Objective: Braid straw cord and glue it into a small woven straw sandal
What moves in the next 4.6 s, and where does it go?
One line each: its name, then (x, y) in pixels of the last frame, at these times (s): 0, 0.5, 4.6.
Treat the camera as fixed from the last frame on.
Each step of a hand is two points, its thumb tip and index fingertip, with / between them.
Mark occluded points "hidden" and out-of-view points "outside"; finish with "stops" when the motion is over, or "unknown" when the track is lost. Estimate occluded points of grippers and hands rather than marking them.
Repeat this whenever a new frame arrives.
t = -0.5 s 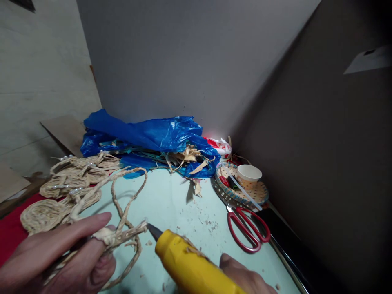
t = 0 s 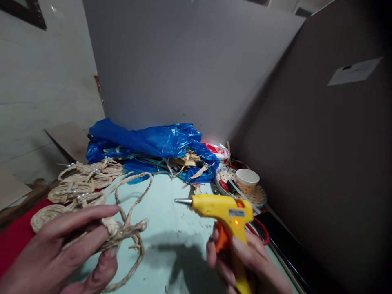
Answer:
braided straw cord coiled into a sole: hidden (121, 255) (148, 283)
yellow hot glue gun: (228, 214) (207, 234) (224, 273)
right hand: (226, 233)/(206, 244) (209, 238)/(198, 282) (209, 274)/(176, 274)

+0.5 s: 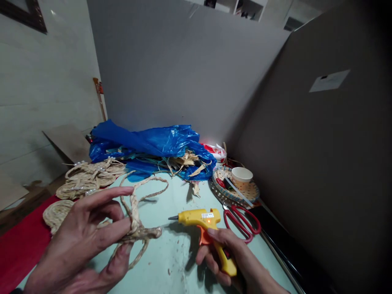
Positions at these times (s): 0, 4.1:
braided straw cord coiled into a sole: (135, 234) (157, 256)
yellow hot glue gun: (205, 223) (219, 243)
left hand: (117, 226)/(132, 198) (138, 254)/(161, 238)
right hand: (207, 225)/(198, 263) (207, 243)/(181, 246)

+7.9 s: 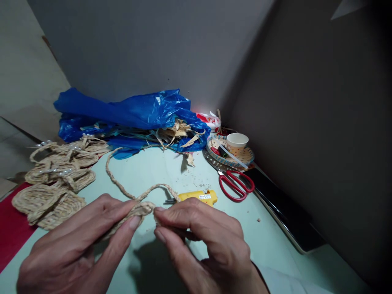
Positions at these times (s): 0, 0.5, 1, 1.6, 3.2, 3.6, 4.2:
braided straw cord coiled into a sole: (134, 216) (131, 212) (143, 224) (150, 245) (141, 237) (148, 243) (145, 232)
right hand: (158, 233)/(149, 222) (158, 220)/(150, 209) (165, 194)/(155, 193) (165, 202)/(150, 209) (170, 202)/(166, 204) (166, 214)/(168, 222) (169, 192)/(169, 177)

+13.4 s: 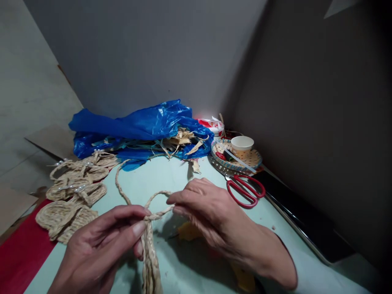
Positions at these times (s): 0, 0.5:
right hand: (177, 209)/(168, 204) (170, 230)/(177, 259)

